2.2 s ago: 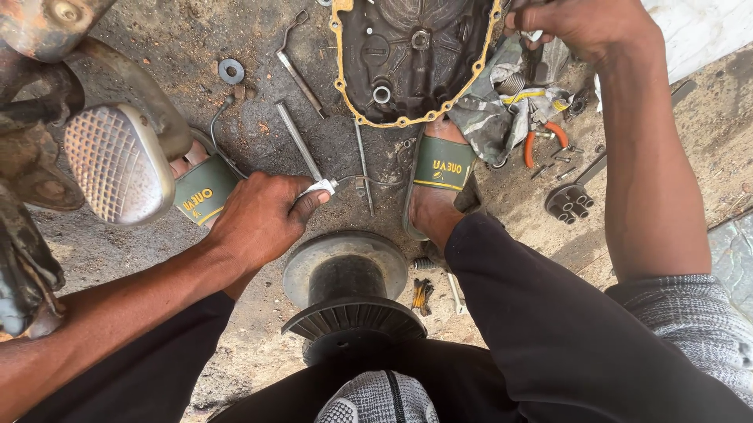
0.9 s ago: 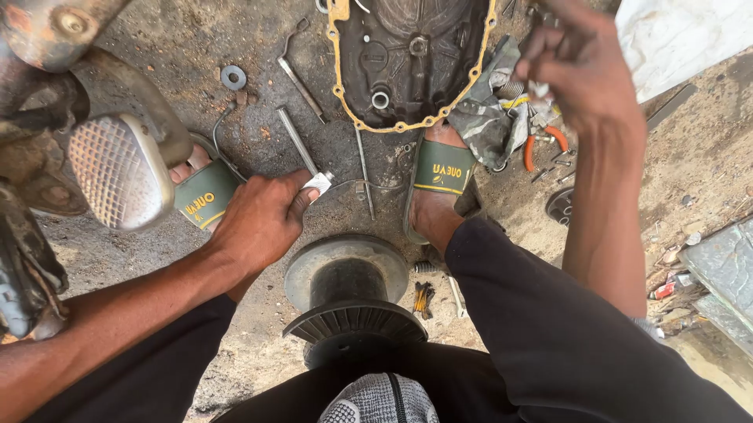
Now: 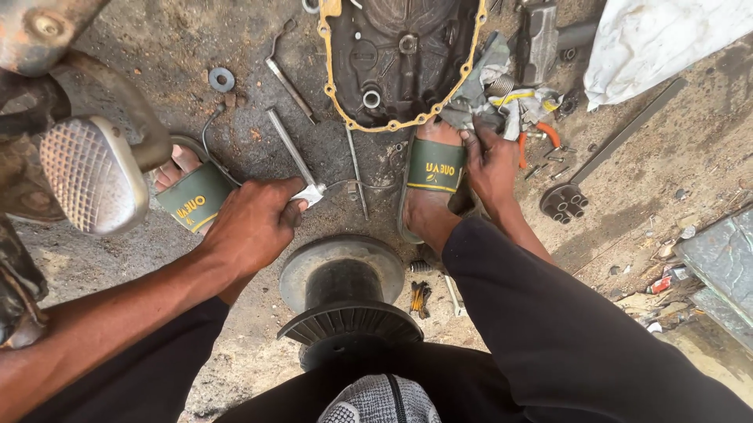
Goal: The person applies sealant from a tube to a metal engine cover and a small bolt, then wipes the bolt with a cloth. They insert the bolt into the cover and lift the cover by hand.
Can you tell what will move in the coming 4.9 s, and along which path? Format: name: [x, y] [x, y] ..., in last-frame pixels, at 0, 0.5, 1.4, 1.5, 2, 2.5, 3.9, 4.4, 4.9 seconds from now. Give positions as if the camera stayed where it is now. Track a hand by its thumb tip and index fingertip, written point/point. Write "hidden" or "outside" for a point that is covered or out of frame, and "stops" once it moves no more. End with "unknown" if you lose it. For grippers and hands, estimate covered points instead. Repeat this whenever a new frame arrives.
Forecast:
white sealant tube: [308, 195] [310, 196] [316, 215] [317, 208] [304, 200] [306, 160] [429, 151] [420, 141] [429, 142]
small white tube cap: hidden hidden hidden [490, 158] [495, 156] hidden [476, 132] [456, 132] [447, 135]
grey camouflage cloth: [480, 92] [490, 97] [472, 99] [471, 98] [466, 96] [477, 100] [498, 68] stops
left hand: [303, 206]/[302, 201] [305, 205]/[307, 202] [311, 222]/[316, 211] [313, 216]/[318, 206] [300, 207]/[303, 198] [306, 167]/[303, 164] [434, 155]/[430, 156] [423, 148]/[419, 144] [426, 151]/[425, 143]
right hand: [464, 133]/[474, 123] [498, 141]/[511, 153] [461, 155]/[464, 151] [456, 159]/[461, 155] [460, 149]/[475, 137] [475, 149]/[482, 146] [468, 145]/[465, 122] [450, 142]/[446, 117] [450, 140]/[445, 124]

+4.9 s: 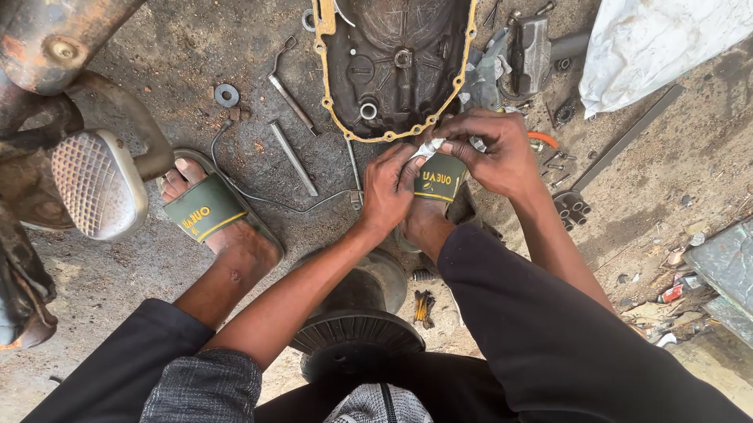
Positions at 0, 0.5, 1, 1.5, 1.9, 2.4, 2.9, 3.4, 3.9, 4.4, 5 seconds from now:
white sealant tube: [425, 150] [432, 153] [446, 140] [441, 127] [490, 79] [570, 1] stops
small white tube cap: [439, 143] [451, 138] [464, 132] [465, 119] [507, 58] outside hidden hidden hidden hidden hidden
grey camouflage cloth: [482, 82] [482, 82] [482, 82] [482, 82] [482, 82] [487, 92] [490, 101] [482, 109] [537, 101] stops
metal engine cover with yellow gasket: [397, 53] [397, 53] [397, 53] [397, 53] [397, 53] [397, 53] [397, 53] [397, 53] [397, 53] [393, 41] [416, 36]
metal shaft with lever arm: [292, 102] [292, 102] [292, 102] [292, 102] [292, 102] [292, 102] [301, 111] [288, 116] [465, 153] [449, 161] [445, 164]
left hand: [421, 159]/[419, 151] [420, 164]/[423, 149] [440, 144]/[440, 134] [440, 135]/[445, 119] [461, 144]/[467, 125] [550, 106]/[564, 39] [281, 81]/[267, 67] [266, 88]/[257, 82] [459, 173]/[468, 142] [383, 158]/[390, 90] [404, 142]/[406, 57]
right hand: [442, 149]/[436, 133] [436, 135]/[455, 142] [463, 144]/[463, 128] [465, 123]/[474, 122] [498, 103]/[503, 137] [497, 124]/[497, 136] [516, 123]/[524, 126] [507, 139]/[526, 130] [465, 162]/[464, 138] [482, 161]/[482, 149] [467, 191]/[467, 166]

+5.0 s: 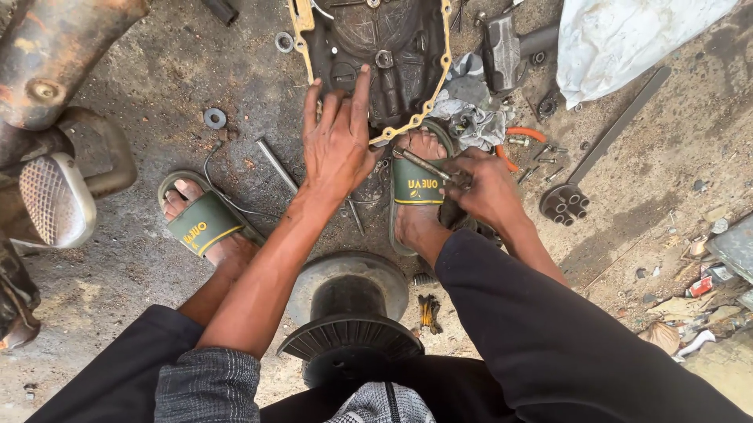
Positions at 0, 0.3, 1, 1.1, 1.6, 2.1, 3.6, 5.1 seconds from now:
metal engine cover with yellow gasket: [373, 47] [379, 23] [384, 19] [384, 19] [387, 22] [386, 20] [339, 29] [343, 38]
metal shaft with lever arm: [426, 166] [437, 153] [444, 141] [444, 138] [451, 137] [450, 122] [439, 106] [429, 102]
left hand: [378, 148]/[361, 67] [386, 117]/[344, 0] [376, 105]/outside [380, 107]/outside [392, 113]/[390, 16] [400, 108]/[394, 22] [405, 120]/[364, 44] [351, 42]/[357, 14]
right hand: [449, 191]/[446, 166] [451, 182]/[454, 171] [462, 176]/[468, 166] [461, 174]/[467, 164] [453, 162]/[460, 140] [455, 154]/[453, 142] [436, 111]/[445, 101] [431, 110]/[430, 100]

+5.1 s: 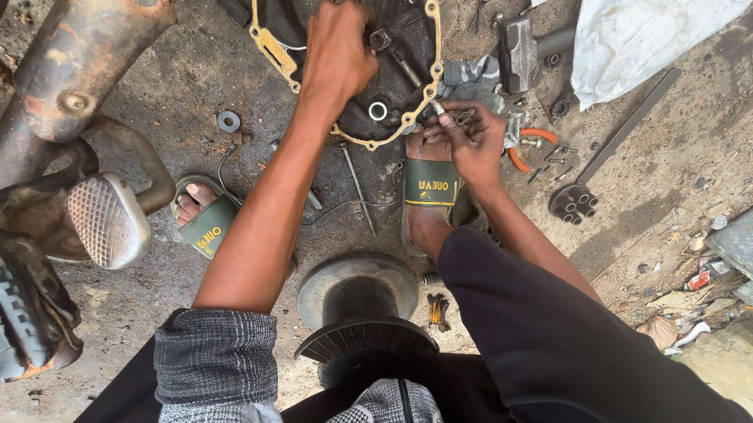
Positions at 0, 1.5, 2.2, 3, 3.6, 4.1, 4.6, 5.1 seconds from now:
metal engine cover with yellow gasket: [352, 45] [366, 53] [365, 51] [363, 48] [368, 47] [340, 34] [329, 27] [320, 30]
metal shaft with lever arm: [439, 109] [436, 117] [446, 112] [450, 105] [451, 104] [450, 81] [441, 66] [431, 78]
left hand: [362, 49]/[368, 22] [371, 66]/[381, 31] [369, 63]/[381, 29] [375, 42]/[379, 31] [380, 47]/[381, 33] [363, 35]/[365, 14] [352, 31]/[348, 11] [346, 32]/[344, 14]
right hand: [442, 117]/[440, 107] [434, 120]/[437, 119] [426, 119]/[444, 83] [434, 106]/[434, 89] [432, 109]/[435, 91] [439, 91]/[449, 62] [439, 82]/[448, 61] [427, 95]/[439, 72]

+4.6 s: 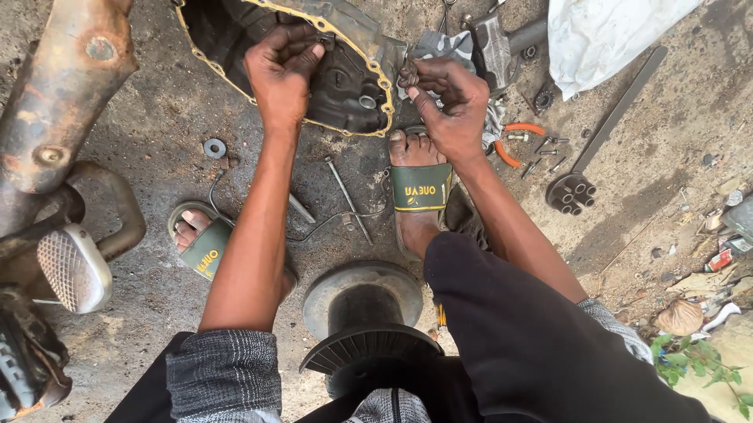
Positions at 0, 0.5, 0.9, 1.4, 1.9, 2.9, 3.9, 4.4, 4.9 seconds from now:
metal engine cover with yellow gasket: [294, 49] [287, 53] [292, 57] [311, 59] [316, 58] [316, 63] [314, 59] [313, 59] [308, 63]
metal shaft with lever arm: [408, 74] [401, 86] [402, 88] [412, 98] hidden hidden hidden hidden hidden
left hand: [320, 49]/[313, 31] [314, 51]/[310, 34] [317, 55]/[315, 30] [328, 48]/[333, 31] [333, 44]/[327, 33] [324, 44]/[324, 33] [320, 41]/[326, 36] [321, 38]/[328, 36] [332, 53]/[334, 33]
right hand: [409, 90]/[414, 69] [400, 103]/[409, 80] [404, 105]/[409, 86] [413, 99]/[407, 94] [404, 109]/[404, 101] [399, 115]/[402, 108] [403, 113]/[404, 101] unknown

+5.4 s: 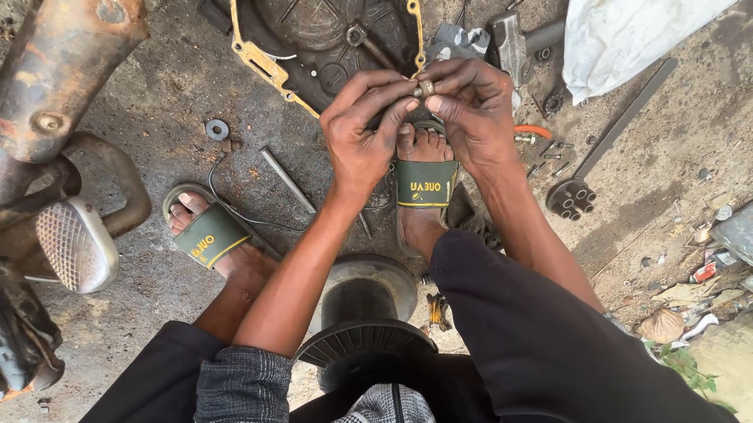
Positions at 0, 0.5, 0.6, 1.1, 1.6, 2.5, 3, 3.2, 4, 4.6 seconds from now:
grey camouflage cloth: [456, 47] [456, 47] [456, 47] [468, 93] [445, 110] [445, 119] [444, 110] [444, 111] [442, 115] [445, 107]
small metal bolt: [424, 89] [422, 103] [420, 100] [414, 107] [417, 120] [422, 142] hidden hidden hidden hidden
left hand: [414, 102]/[412, 80] [407, 107]/[411, 90] [406, 106]/[410, 92] [406, 111]/[408, 98] [430, 138]/[432, 123] [418, 143]/[426, 126] [434, 126]/[425, 142] [429, 123]/[432, 145] [418, 147]/[431, 128] [425, 123]/[423, 132]
right hand: [430, 103]/[443, 91] [420, 113]/[428, 92] [437, 109]/[447, 97] [508, 112]/[515, 111] [436, 148]/[441, 118] [428, 153]/[436, 127] [434, 152]/[443, 126] [438, 151]/[446, 127] [427, 153]/[438, 128] [433, 148]/[441, 127]

